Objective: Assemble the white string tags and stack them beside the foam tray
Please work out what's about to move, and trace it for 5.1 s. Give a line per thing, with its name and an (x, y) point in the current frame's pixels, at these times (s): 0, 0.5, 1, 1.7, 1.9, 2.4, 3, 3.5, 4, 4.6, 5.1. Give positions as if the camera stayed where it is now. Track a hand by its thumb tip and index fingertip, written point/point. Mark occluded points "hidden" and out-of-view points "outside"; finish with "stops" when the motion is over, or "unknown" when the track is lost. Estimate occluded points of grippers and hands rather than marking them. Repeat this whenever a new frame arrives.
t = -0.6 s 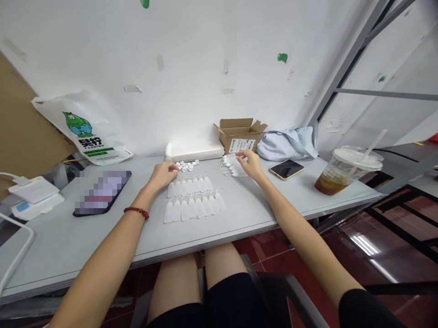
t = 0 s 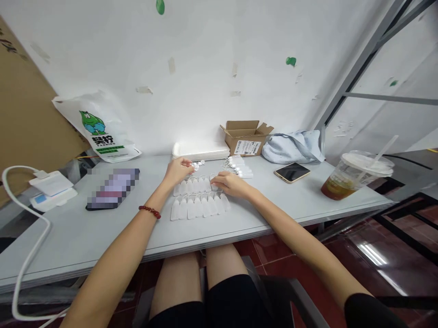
small translucent tag body: (214, 185) (216, 183) (215, 174) (218, 174) (218, 173) (219, 174) (220, 173) stops
small white cap: (192, 165) (199, 166) (207, 165) (213, 171) (211, 170) (212, 172) (214, 172) stops
left hand: (195, 168)/(191, 164) (202, 168)/(199, 163) (209, 165)/(205, 162) (215, 170)/(210, 163) (214, 172)/(210, 163) (218, 167)/(211, 176) (219, 173)/(216, 175) (218, 171)/(212, 178) (221, 172)/(216, 180) (219, 171)/(216, 178) (219, 171)/(218, 174)
right hand: (214, 182)/(210, 185) (213, 183)/(214, 182) (215, 179)/(212, 178) (221, 176)/(223, 171) (220, 173)/(225, 166) (219, 172)/(225, 165) (221, 171)/(224, 164) (222, 169)/(224, 165) (222, 167)/(225, 167) stops

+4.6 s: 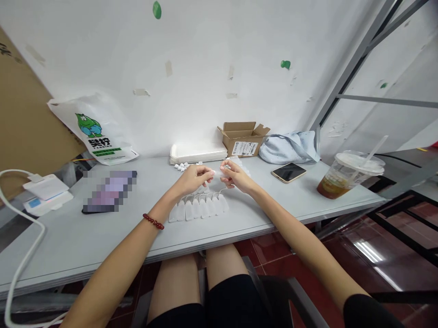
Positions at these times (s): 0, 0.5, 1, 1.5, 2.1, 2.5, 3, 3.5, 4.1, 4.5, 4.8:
small translucent tag body: (218, 173) (219, 172) (216, 170) (214, 172) (216, 171) (215, 168) (216, 169) (233, 160) (241, 159) (236, 160) (237, 160)
small white cap: (213, 173) (213, 172) (209, 169) (207, 172) (210, 170) (208, 168) (210, 168) (227, 158) (235, 158) (231, 160) (232, 160)
left hand: (217, 173)/(214, 179) (217, 172)/(215, 176) (214, 167)/(209, 176) (213, 172)/(209, 174) (212, 171)/(211, 174) (209, 162)/(208, 174) (212, 169)/(208, 176) (179, 162)/(182, 166) (173, 173)/(181, 166) (174, 171)/(179, 168) (173, 172)/(177, 170)
right hand: (219, 167)/(223, 169) (219, 167)/(223, 168) (218, 172)/(219, 167) (216, 171)/(217, 170) (219, 168)/(219, 171) (217, 170)/(219, 168) (219, 167)/(217, 171) (236, 159)/(233, 157) (246, 156)/(246, 157) (241, 160)/(239, 160) (243, 162)/(242, 161)

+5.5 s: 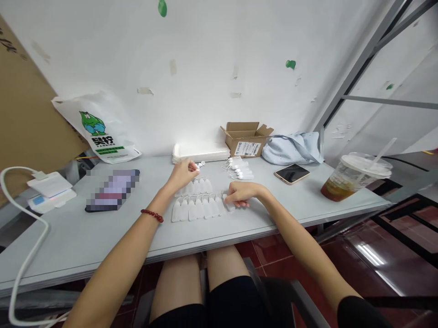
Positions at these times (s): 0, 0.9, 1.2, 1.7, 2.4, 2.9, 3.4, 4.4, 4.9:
small translucent tag body: (228, 202) (218, 175) (219, 173) (218, 172) (219, 171) stops
small white cap: (197, 168) (212, 167) (212, 167) (211, 168) (213, 170) stops
left hand: (199, 171)/(195, 169) (215, 166)/(207, 163) (217, 167)/(207, 166) (215, 169)/(208, 163) (220, 170)/(216, 173) (220, 169)/(213, 170) (221, 170)/(216, 175) (218, 165)/(213, 179) (216, 165)/(216, 175)
right hand: (227, 203)/(237, 206) (214, 179)/(222, 180) (215, 177)/(222, 176) (215, 174)/(216, 170) (218, 173)/(218, 170) (217, 172)/(217, 170) (221, 169)/(218, 173) stops

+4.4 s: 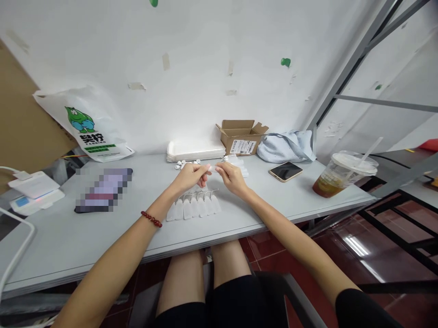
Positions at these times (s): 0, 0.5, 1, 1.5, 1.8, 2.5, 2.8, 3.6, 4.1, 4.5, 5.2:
small translucent tag body: (215, 169) (215, 168) (211, 170) (213, 170) (242, 153) (240, 156) (236, 153) hidden hidden hidden hidden
small white cap: (209, 169) (210, 168) (207, 170) (208, 169) (237, 153) (235, 157) (230, 154) hidden hidden hidden hidden
small translucent tag body: hidden hidden hidden hidden (204, 185) (204, 185) (204, 185) (204, 185) (204, 185) (208, 172) (207, 171)
small white cap: hidden hidden hidden hidden hidden hidden hidden (180, 164) (185, 162) (196, 167) (201, 170)
left hand: (213, 164)/(209, 178) (211, 165)/(212, 175) (209, 165)/(206, 179) (209, 169)/(207, 174) (173, 164)/(176, 166) (183, 171)/(182, 169) (184, 171)/(182, 170) (181, 165)/(179, 165) (187, 162)/(185, 162) (200, 170)/(197, 170) (205, 171)/(203, 172)
right hand: (217, 169)/(213, 171) (218, 166)/(215, 171) (213, 166)/(215, 176) (215, 164)/(218, 174) (242, 151)/(241, 152) (239, 157)/(238, 154) (235, 153)/(236, 151) (221, 165)/(221, 170) (203, 184)/(209, 183) (206, 174)/(211, 177) (209, 168)/(204, 170)

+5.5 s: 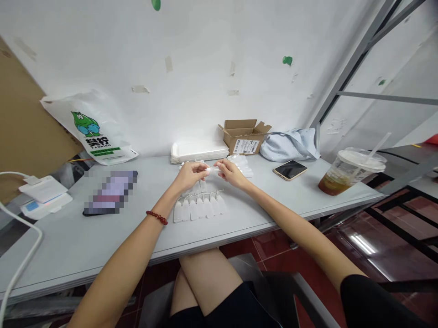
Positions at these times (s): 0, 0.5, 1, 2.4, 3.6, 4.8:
small translucent tag body: (214, 169) (215, 171) (215, 170) (215, 167) (242, 148) hidden
small white cap: (208, 169) (209, 170) (209, 170) (210, 167) (236, 146) hidden
left hand: (214, 173)/(211, 172) (215, 172)/(212, 172) (216, 169)/(210, 176) (216, 169)/(211, 175) (182, 169)/(186, 168) (182, 171)/(182, 164)
right hand: (216, 162)/(216, 167) (217, 160)/(217, 166) (217, 160)/(217, 167) (217, 163)/(219, 170) (243, 147)/(240, 146) (206, 186)/(201, 186)

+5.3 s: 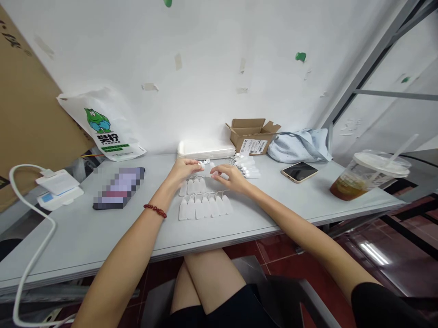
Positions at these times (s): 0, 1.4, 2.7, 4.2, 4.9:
small translucent tag body: (214, 175) (218, 167) stops
small white cap: (201, 164) (213, 160) (210, 162) (212, 166) (214, 166)
left hand: (204, 166)/(201, 165) (213, 160)/(212, 158) (214, 160)/(211, 164) (221, 166)/(215, 169) (220, 164)/(215, 172)
right hand: (212, 177)/(210, 176) (220, 165)/(225, 165) (218, 165)/(219, 169) (221, 163)/(223, 161) (223, 162)/(227, 170)

